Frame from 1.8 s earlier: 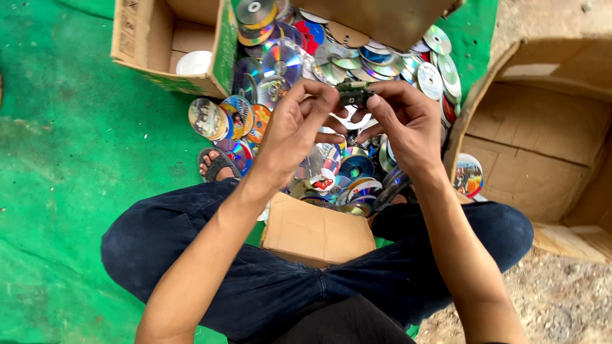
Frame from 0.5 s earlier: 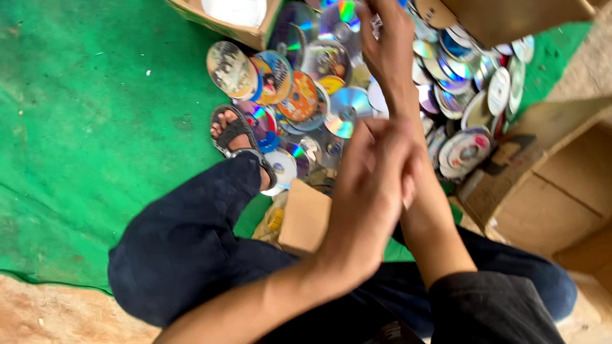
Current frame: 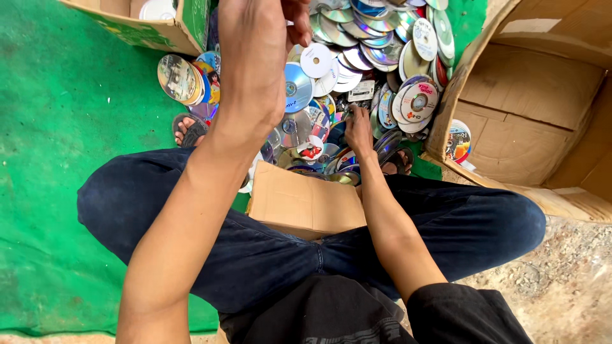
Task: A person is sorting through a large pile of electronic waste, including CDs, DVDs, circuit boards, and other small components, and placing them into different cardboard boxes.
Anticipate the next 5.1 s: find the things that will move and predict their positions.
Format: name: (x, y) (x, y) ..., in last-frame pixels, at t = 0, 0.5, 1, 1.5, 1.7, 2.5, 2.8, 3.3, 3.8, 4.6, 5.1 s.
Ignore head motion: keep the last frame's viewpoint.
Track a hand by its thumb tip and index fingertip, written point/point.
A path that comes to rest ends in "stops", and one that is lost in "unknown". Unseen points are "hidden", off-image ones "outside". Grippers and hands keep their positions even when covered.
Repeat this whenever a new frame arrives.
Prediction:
small black optical pickup with metal plate: hidden (338, 106) (354, 53) (363, 52) (366, 50) (365, 59) (333, 22) hidden hidden hidden hidden
left hand: outside/(302, 7) outside (326, 18)/(316, 12) (347, 52)/(350, 42) (345, 50)/(351, 40) (348, 54)/(348, 35) (306, 37)/(309, 65) (287, 32)/(298, 47) outside outside outside
right hand: (349, 116)/(348, 107) (337, 105)/(344, 108) (355, 72)/(364, 36) (374, 75)/(374, 41) (397, 58)/(383, 44) (384, 73)/(386, 41) (358, 4)/(346, 4) outside outside (342, 109)/(340, 106) (344, 118)/(345, 109)

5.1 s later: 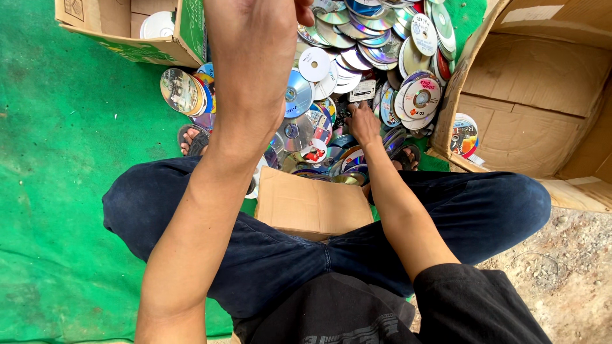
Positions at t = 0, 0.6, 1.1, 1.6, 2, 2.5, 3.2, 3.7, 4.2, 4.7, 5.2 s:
small black electronic module: hidden (348, 117) (409, 81) (521, 110) (593, 76) (574, 75) outside outside outside hidden hidden
left hand: outside/(279, 18) outside/(279, 10) (365, 30)/(363, 1) (384, 55)/(385, 39) (380, 46)/(383, 26) (384, 53)/(386, 34) (348, 44)/(332, 41) (282, 15)/(305, 5) outside outside outside
right hand: (346, 120)/(347, 111) (346, 121)/(352, 118) (395, 62)/(384, 43) (393, 72)/(378, 50) (401, 59)/(374, 54) (417, 51)/(417, 42) (367, 24)/(365, 20) outside unknown

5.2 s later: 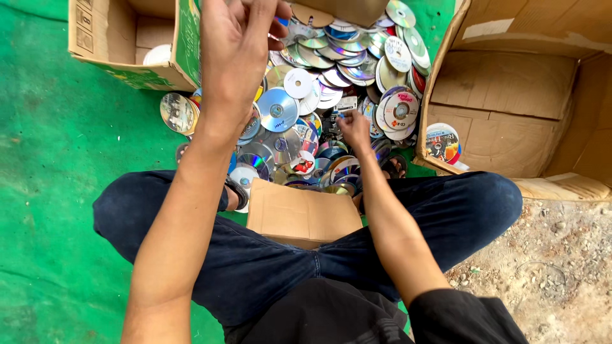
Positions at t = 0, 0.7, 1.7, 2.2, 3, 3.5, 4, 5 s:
blue and black component with white ribbon cable: (341, 117) (372, 44) (380, 32) (380, 34) (354, 25) (109, 9) (72, 23) hidden
left hand: outside/(277, 1) (347, 50)/(349, 47) (347, 45)/(355, 19) (355, 72)/(352, 22) (324, 37)/(332, 45) (291, 36)/(294, 15) (234, 14)/outside (297, 17)/outside
right hand: (337, 118)/(341, 114) (371, 66)/(365, 54) (390, 51)/(390, 39) (390, 49)/(391, 33) (370, 51)/(363, 43) (156, 17)/(163, 18) unknown

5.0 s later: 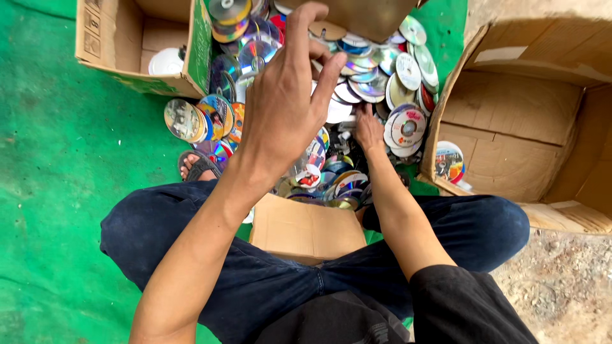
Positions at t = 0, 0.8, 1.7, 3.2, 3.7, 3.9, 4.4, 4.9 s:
white network switch with orange ports: (360, 112) (400, 90) (398, 84) (378, 87) (393, 46) outside outside hidden
left hand: (342, 55)/(324, 13) (372, 103)/(371, 77) (377, 95)/(355, 68) (357, 101)/(351, 77) (364, 71)/(355, 46) (356, 64)/(351, 48) (303, 139)/(299, 121) (325, 113)/(327, 88)
right hand: (361, 128)/(359, 112) (403, 110)/(422, 72) (425, 93)/(403, 76) (388, 107)/(390, 78) (409, 54)/(413, 27) outside outside unknown

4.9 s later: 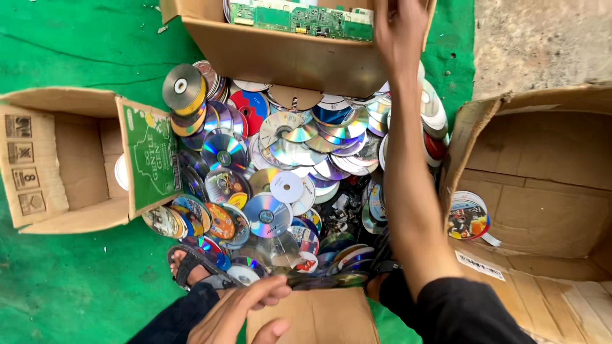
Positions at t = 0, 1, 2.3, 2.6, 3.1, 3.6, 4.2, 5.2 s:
black smartphone with white label: hidden hidden (299, 320) (303, 324) outside (331, 312) (339, 317) (321, 337)
left hand: (281, 319)/(281, 274) outside (254, 340)/(253, 312) outside/(252, 323) outside outside/(272, 332) outside outside

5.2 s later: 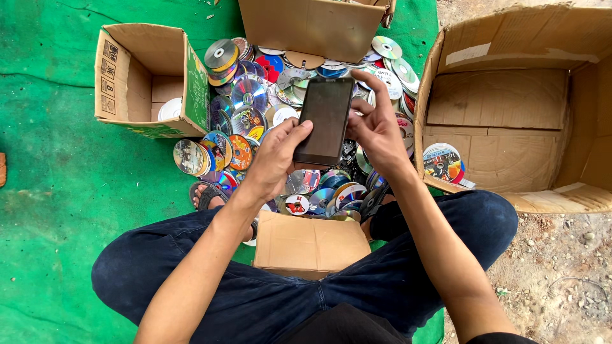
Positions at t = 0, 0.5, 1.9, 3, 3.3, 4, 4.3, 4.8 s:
black smartphone with white label: (324, 120) (323, 112) hidden hidden hidden (344, 7) hidden hidden
small black component with yellow label: hidden hidden hidden hidden (343, 132) (330, 120) (337, 117) (335, 116)
left hand: (311, 121)/(317, 131) (274, 93)/(305, 110) (263, 101)/(266, 99) (239, 88)/(256, 81) (262, 89)/(274, 85) (325, 124)/(322, 108) (330, 120)/(325, 108) (326, 114)/(328, 100)
right hand: (351, 110)/(354, 81) (352, 105)/(352, 96) (376, 1)/outside (333, 141)/(341, 137) (336, 130)/(346, 134) (343, 131)/(342, 112) (353, 123)/(349, 112) (352, 116)/(350, 104)

